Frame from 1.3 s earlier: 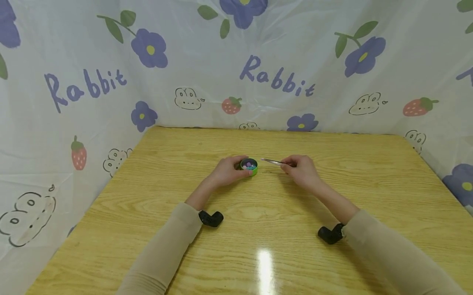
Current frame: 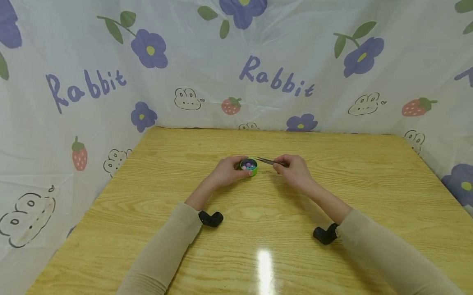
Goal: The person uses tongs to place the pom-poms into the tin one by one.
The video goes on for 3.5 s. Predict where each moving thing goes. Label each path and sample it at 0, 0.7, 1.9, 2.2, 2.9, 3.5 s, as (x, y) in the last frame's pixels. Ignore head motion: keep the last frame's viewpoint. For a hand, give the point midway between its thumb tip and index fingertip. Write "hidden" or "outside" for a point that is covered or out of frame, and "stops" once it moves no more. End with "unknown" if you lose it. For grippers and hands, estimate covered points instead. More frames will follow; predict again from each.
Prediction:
small metal tongs: (272, 162) (288, 161) (314, 169) stops
right hand: (267, 164) (283, 163) (308, 170) (309, 172) stops

